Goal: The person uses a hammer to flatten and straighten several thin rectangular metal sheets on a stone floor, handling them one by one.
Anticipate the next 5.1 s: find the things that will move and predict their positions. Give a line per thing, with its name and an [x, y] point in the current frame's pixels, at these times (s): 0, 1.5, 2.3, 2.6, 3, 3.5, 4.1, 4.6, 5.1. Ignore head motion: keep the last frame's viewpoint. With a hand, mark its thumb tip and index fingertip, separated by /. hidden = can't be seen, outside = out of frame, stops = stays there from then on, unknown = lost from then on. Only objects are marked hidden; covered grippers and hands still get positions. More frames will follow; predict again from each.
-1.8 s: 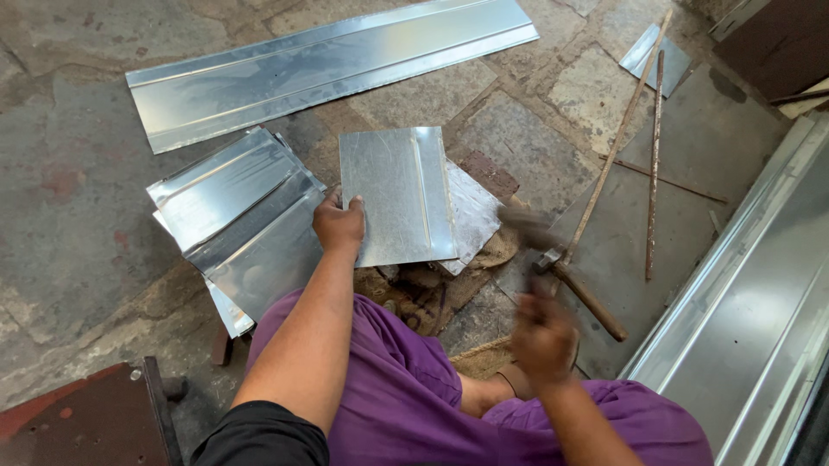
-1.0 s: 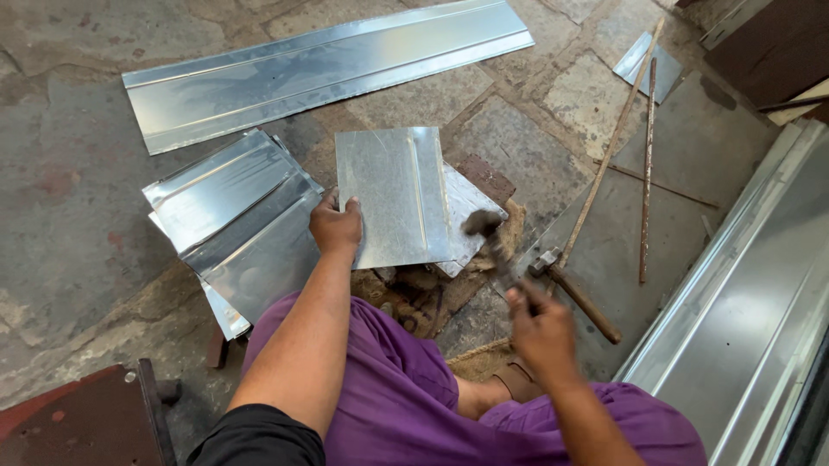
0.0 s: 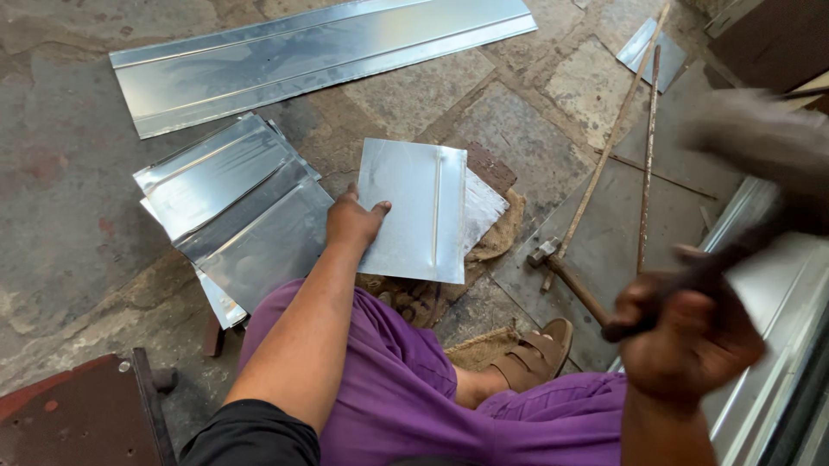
small rectangular metal sheet: [412, 211] [427, 209] [430, 213] [429, 214] [428, 215] [429, 216] stops
ball-peen hammer with dark handle: [751, 233] [754, 303] [551, 262] [643, 175] [488, 252] [772, 270] [766, 231] [703, 122] [541, 181]
left hand: [388, 205]/[351, 182] [397, 199]/[367, 191] [398, 200]/[368, 185] [398, 201]/[369, 185] stops
right hand: [674, 305]/[661, 270] [670, 313]/[665, 276] [537, 292]/[541, 270] [629, 249]/[630, 230] [513, 275]/[515, 269] [644, 273]/[646, 236] [662, 253]/[666, 218] [643, 203]/[633, 197] [543, 223]/[549, 211]

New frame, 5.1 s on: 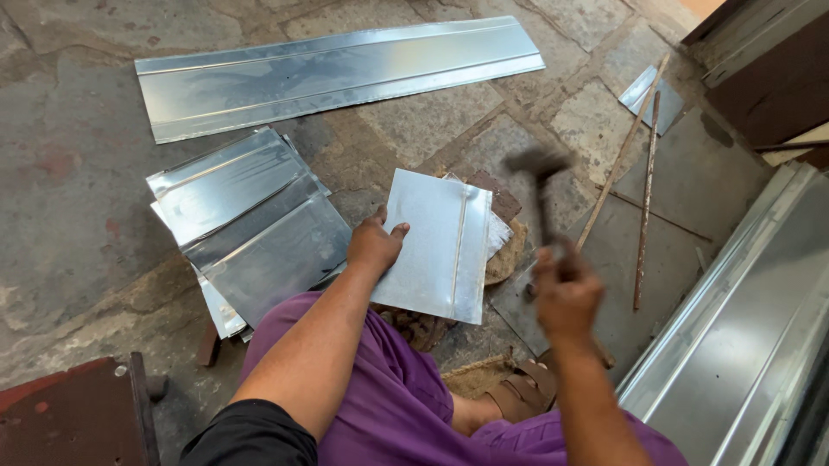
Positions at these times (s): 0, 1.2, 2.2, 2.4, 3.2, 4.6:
small rectangular metal sheet: [434, 246] [434, 247] [430, 255] [425, 257] [422, 254] [418, 214]
ball-peen hammer with dark handle: [544, 214] [524, 209] [556, 196] [504, 219] [523, 237] [640, 334]
left hand: [406, 225]/[382, 207] [406, 225]/[382, 205] [402, 230]/[380, 208] [400, 232]/[379, 212] [386, 229]/[377, 228] [389, 220]/[365, 223]
right hand: [544, 254]/[550, 243] [526, 247]/[529, 235] [543, 236]/[537, 231] [510, 246]/[512, 239] [523, 263]/[517, 267] [605, 373]/[596, 366]

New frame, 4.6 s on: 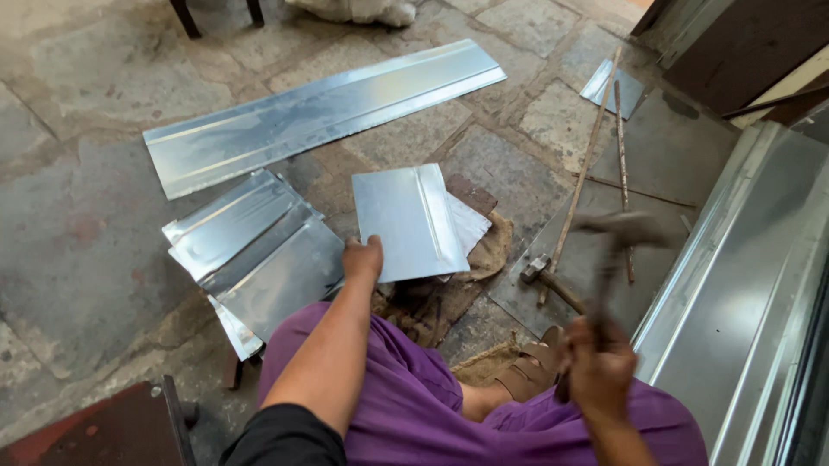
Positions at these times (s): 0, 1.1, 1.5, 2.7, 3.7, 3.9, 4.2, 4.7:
small rectangular metal sheet: [408, 223] [421, 223] [421, 225] [424, 233] [422, 245] stops
ball-peen hammer with dark handle: [606, 278] [487, 252] [571, 166] [572, 152] [475, 233] [541, 165] [482, 225] [512, 201]
left hand: [383, 232]/[362, 240] [406, 237]/[373, 238] [404, 240]/[372, 241] [404, 247]/[373, 246] stops
right hand: [582, 319]/[576, 316] [476, 258]/[481, 242] [533, 211]/[541, 195] [542, 196]/[550, 177] [479, 242]/[484, 222] [527, 199]/[534, 181] [483, 233]/[489, 224] [491, 216]/[494, 197]

